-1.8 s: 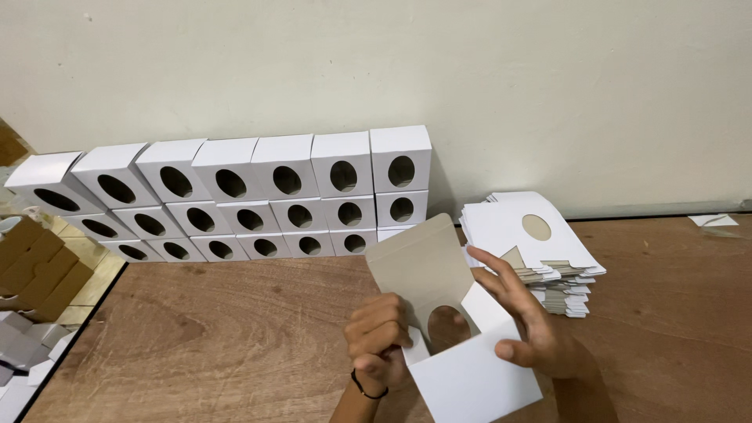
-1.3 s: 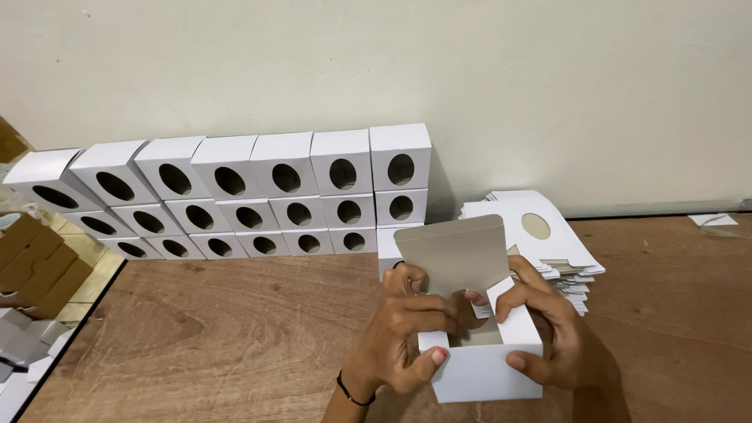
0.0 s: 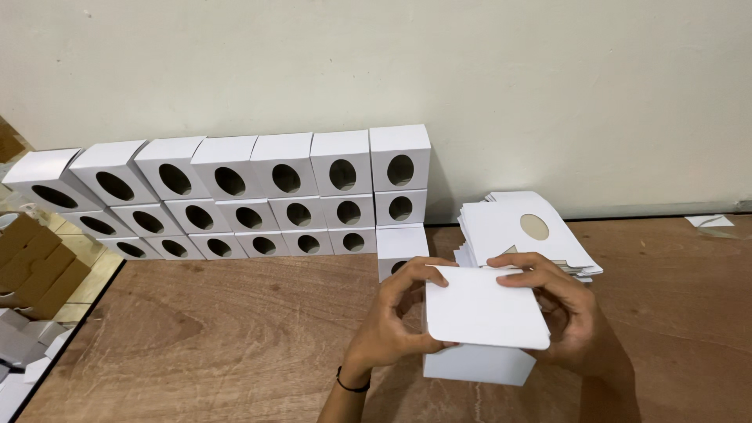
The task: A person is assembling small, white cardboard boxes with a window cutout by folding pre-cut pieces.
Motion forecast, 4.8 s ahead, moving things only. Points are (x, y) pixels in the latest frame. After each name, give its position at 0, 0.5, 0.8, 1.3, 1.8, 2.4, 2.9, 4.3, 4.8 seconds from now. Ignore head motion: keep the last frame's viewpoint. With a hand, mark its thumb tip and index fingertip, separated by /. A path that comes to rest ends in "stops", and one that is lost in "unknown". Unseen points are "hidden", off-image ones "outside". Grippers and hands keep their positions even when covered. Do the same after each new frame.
white cardboard box with oval window: (482, 324) (470, 313) (453, 310) (470, 305) (468, 302) (463, 300) (468, 302) (468, 294) (463, 292)
left hand: (455, 347)/(446, 293) (379, 284)/(430, 300) (421, 292)/(428, 273) (466, 306)/(459, 294) (464, 307)/(457, 309) (451, 300)/(448, 309) (431, 294)/(442, 295) (444, 325)/(448, 278) (424, 310)/(444, 271)
right hand: (505, 336)/(501, 294) (487, 362)/(492, 294) (469, 372)/(472, 294) (481, 310)/(484, 298) (471, 309)/(469, 308) (488, 301)/(486, 308) (502, 284)/(494, 290) (483, 346)/(472, 291) (473, 311)/(470, 291)

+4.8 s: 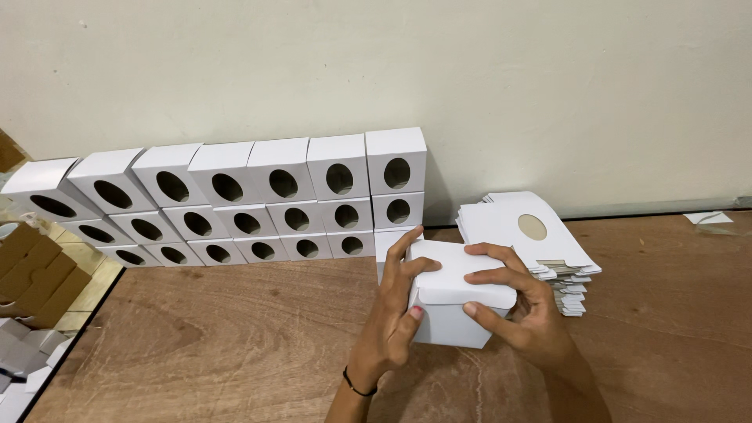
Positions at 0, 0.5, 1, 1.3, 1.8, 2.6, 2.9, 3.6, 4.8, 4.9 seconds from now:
white cardboard box with oval window: (459, 294) (465, 296) (460, 299) (461, 298) (464, 300) (457, 303) (456, 305) (468, 318) (475, 284) (476, 287)
left hand: (419, 312)/(440, 272) (438, 293)/(440, 291) (448, 295)/(443, 294) (453, 300)/(449, 303) (461, 306)/(456, 302) (428, 289)/(436, 279) (426, 286)/(437, 283) (455, 333)/(444, 272) (427, 278)/(439, 258) (425, 284)/(442, 256)
right hand: (469, 312)/(466, 293) (474, 302)/(472, 298) (472, 302)/(465, 299) (484, 303)/(476, 311) (530, 270)/(516, 310) (492, 287)/(478, 278) (489, 291)/(480, 284) (502, 302)/(484, 288) (502, 287)/(512, 244) (505, 286)/(515, 243)

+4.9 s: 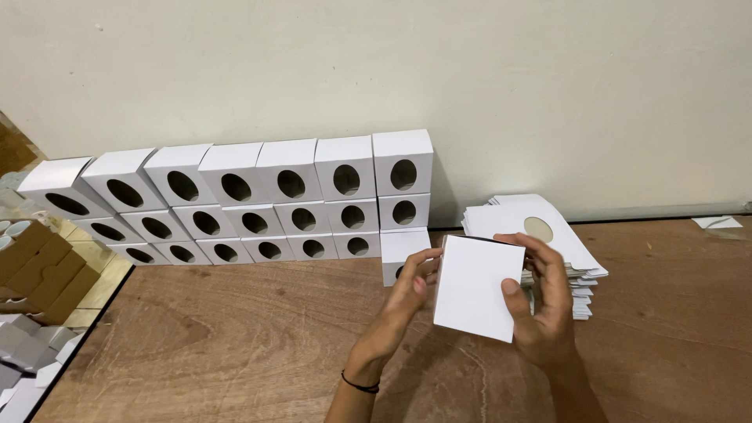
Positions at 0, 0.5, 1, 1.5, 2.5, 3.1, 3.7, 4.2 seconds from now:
white cardboard box with oval window: (478, 288) (475, 302) (446, 283) (394, 233) (398, 228) stops
left hand: (428, 285)/(446, 257) (418, 277)/(445, 273) (408, 276)/(418, 289) (388, 267)/(382, 230) (387, 266)/(381, 251) (385, 270)/(382, 259) (368, 258)/(370, 247) (398, 265)/(366, 228)
right hand: (508, 287)/(518, 244) (522, 290)/(493, 255) (471, 273)/(484, 251) (449, 277)/(452, 239) (425, 283)/(436, 250) (423, 288)/(439, 257) (508, 251)/(531, 236) (511, 260)/(539, 242)

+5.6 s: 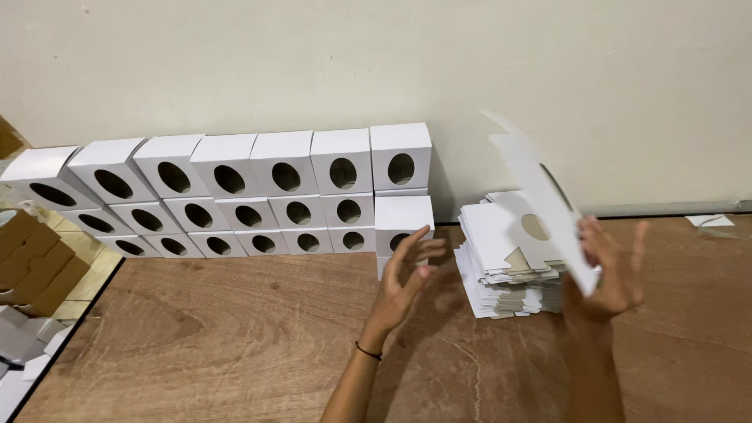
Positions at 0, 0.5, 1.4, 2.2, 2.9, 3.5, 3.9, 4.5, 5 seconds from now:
white pre-cut box blank with oval window: (548, 209) (452, 229) (487, 267) (472, 262) (457, 282) (448, 295) (463, 279) (484, 255) (448, 245)
left hand: (429, 276)/(430, 235) (445, 328)/(443, 274) (463, 384)/(424, 236) (398, 268)/(398, 298) (465, 306)/(393, 222) (423, 265)/(438, 253) (431, 271)/(428, 255) (445, 327)/(428, 237) (424, 286)/(398, 241)
right hand: (579, 252)/(590, 241) (449, 305)/(470, 239) (466, 370)/(480, 275) (526, 266)/(510, 279) (491, 280)/(465, 283) (488, 380)/(461, 313) (497, 298)/(485, 260) (530, 276)/(528, 243) (490, 269)/(496, 251)

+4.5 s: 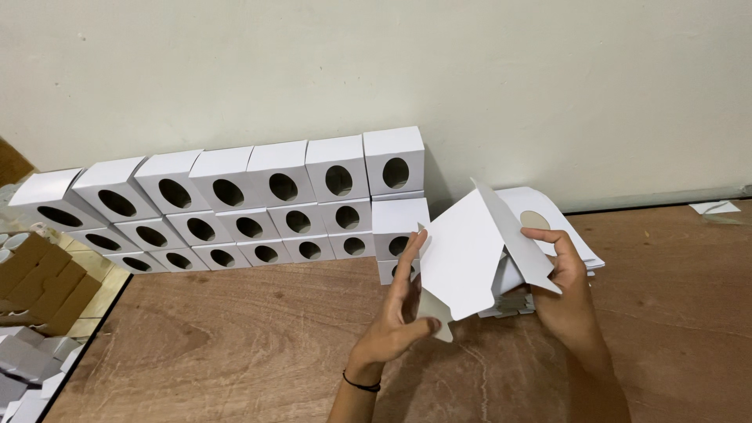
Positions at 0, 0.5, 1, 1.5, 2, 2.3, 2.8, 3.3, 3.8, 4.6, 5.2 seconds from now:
white pre-cut box blank with oval window: (479, 256) (443, 248) (441, 241) (431, 244) (445, 243) (447, 244) (444, 255) (466, 272) (456, 281) (467, 291) (465, 297)
left hand: (442, 330)/(421, 242) (418, 291)/(393, 247) (434, 279)/(387, 254) (429, 278)/(392, 258) (432, 287)/(391, 252) (459, 303)/(386, 230) (443, 301)/(402, 250) (455, 314)/(432, 263) (450, 329)/(411, 251) (464, 349)/(436, 276) (461, 347)/(435, 278)
right hand: (528, 274)/(525, 242) (487, 269)/(492, 252) (476, 281)/(449, 278) (476, 279)/(463, 278) (481, 276)/(483, 296) (481, 274)/(478, 281) (503, 286)/(538, 258) (489, 342)/(490, 325) (532, 315)/(579, 261) (510, 294)/(528, 238) (508, 291)/(494, 250)

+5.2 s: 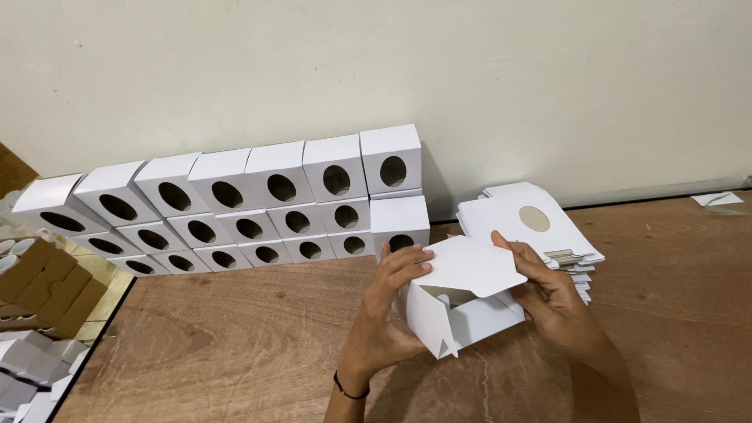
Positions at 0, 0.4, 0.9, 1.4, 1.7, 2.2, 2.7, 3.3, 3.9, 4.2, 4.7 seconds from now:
white pre-cut box blank with oval window: (463, 294) (456, 287) (465, 296) (480, 293) (482, 302) (467, 289) (484, 286) (492, 277) (490, 291) (483, 291) (483, 295)
left hand: (460, 344)/(432, 275) (456, 337)/(424, 273) (459, 352)/(435, 271) (442, 347)/(445, 262) (455, 308)/(433, 266) (432, 282)/(433, 253) (440, 288)/(441, 261) (452, 288)/(445, 267) (449, 285)/(444, 284) (441, 283)/(439, 293) (446, 284)/(440, 295)
right hand: (507, 287)/(492, 246) (494, 297)/(495, 246) (523, 273)/(497, 235) (523, 263)/(498, 256) (500, 278)/(491, 270) (471, 296)/(472, 289) (494, 280)/(493, 278) (517, 274)/(517, 282) (506, 282)/(515, 295) (496, 286)/(504, 297) (494, 289)/(506, 302)

